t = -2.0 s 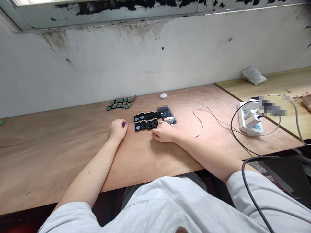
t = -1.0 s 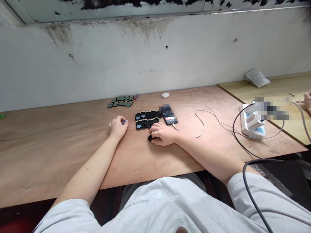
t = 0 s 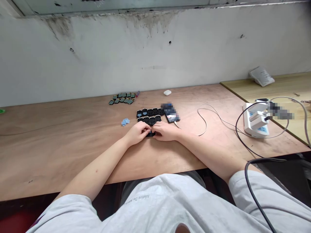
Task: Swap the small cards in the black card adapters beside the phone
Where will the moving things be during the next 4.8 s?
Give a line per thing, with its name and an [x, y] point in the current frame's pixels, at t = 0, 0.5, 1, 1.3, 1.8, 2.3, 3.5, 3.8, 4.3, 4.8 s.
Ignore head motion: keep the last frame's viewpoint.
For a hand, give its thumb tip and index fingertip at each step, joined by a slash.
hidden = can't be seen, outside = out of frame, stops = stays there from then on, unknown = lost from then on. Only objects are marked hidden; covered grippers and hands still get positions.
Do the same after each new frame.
black card adapter: [151, 134] [152, 134] [151, 134] [150, 134] [151, 132] [148, 127] [137, 121] [140, 122] stops
small blue card: hidden hidden [149, 134] [149, 133] [150, 132] hidden hidden [141, 124] stops
left hand: [150, 130]/[150, 131] [150, 132]/[149, 133] [149, 131]/[151, 131] [150, 136]/[150, 136] [150, 135]/[152, 135] [147, 130]/[147, 128] [138, 123]/[135, 127] [138, 122]/[137, 123] [126, 119]/[126, 121] [129, 121]/[130, 121]
right hand: [155, 136]/[153, 134] [155, 136]/[153, 134] [155, 136]/[153, 134] [154, 136]/[154, 135] [155, 136]/[154, 135] [155, 129]/[150, 126] [156, 125]/[155, 121] [156, 122]/[158, 116] [155, 122]/[159, 119] [155, 121]/[160, 122]

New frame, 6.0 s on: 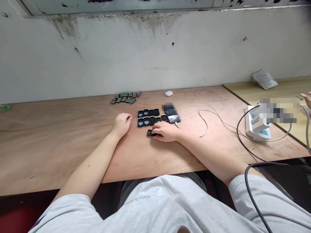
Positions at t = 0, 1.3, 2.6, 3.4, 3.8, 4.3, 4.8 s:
left hand: [131, 118]/[132, 119] [152, 132]/[152, 134] [151, 135]/[151, 135] stops

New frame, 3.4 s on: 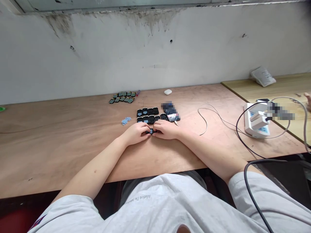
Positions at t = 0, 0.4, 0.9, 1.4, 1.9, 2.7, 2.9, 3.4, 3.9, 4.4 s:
black card adapter: [151, 131] [151, 132] [151, 132] [151, 132] [145, 122] [134, 114] [131, 114] [133, 114] stops
small blue card: [151, 131] [151, 132] [151, 132] [151, 131] [144, 122] hidden hidden hidden hidden [134, 115]
left hand: [149, 134]/[150, 134] [149, 134]/[151, 133] [149, 134]/[151, 133] [149, 134]/[150, 133] [144, 124]/[143, 123] [134, 116]/[132, 117] [131, 114]/[130, 117] [133, 118]/[132, 117] [131, 117]/[131, 117] [134, 118]/[134, 116]
right hand: [153, 135]/[155, 133] [154, 135]/[156, 133] [154, 134]/[155, 133] [153, 134]/[156, 133] [156, 130]/[150, 125] [155, 132]/[153, 131] stops

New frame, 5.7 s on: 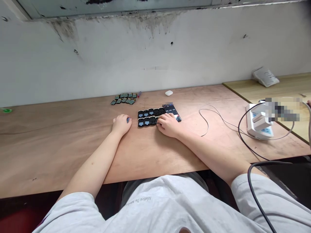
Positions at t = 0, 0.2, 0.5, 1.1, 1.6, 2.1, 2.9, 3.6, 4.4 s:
small blue card: hidden hidden [127, 119] hidden hidden [129, 116] [134, 118] [142, 122] [150, 132]
left hand: [130, 120]/[130, 119] [130, 120]/[131, 119] [131, 117]/[132, 116] [130, 117]/[130, 116] [130, 117]/[131, 114] [129, 116]/[127, 112] [134, 117]/[134, 116] [140, 123]/[142, 122] [150, 131]/[152, 130]
right hand: [158, 124]/[158, 125] [161, 121]/[161, 122] [160, 122]/[162, 123] [161, 122]/[164, 125] [156, 130]/[161, 132] [156, 130]/[157, 132] [157, 131]/[153, 131] [154, 136]/[152, 131] [155, 134]/[153, 132]

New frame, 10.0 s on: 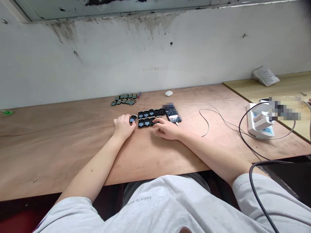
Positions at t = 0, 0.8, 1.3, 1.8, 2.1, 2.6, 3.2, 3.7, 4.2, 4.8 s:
black card adapter: [141, 123] [145, 123] [148, 122] stops
black card adapter: [133, 119] [138, 124] [141, 122] stops
black card adapter: [162, 112] [162, 112] [162, 111] [164, 115] [162, 116] [160, 119] [149, 134] stops
black card adapter: [152, 121] [155, 120] [157, 120] stops
small blue card: [141, 124] [145, 124] [148, 124] stops
small blue card: [132, 120] [138, 123] [141, 124] [141, 124] [141, 124] [141, 124] hidden hidden hidden hidden
small blue card: hidden hidden hidden [125, 121] [125, 122] [131, 118] [141, 126] [150, 134] stops
left hand: [133, 122]/[131, 118] [139, 125]/[139, 125] [130, 120]/[131, 118] [127, 121]/[126, 121] [128, 121]/[127, 121] [129, 118]/[130, 119] [146, 128]/[147, 129] [149, 134]/[150, 136] stops
right hand: [157, 132]/[153, 129] [157, 128]/[155, 125] [156, 124]/[158, 116] [158, 123]/[162, 122] [158, 122]/[163, 123] [156, 127]/[159, 130] [155, 136]/[153, 134] stops

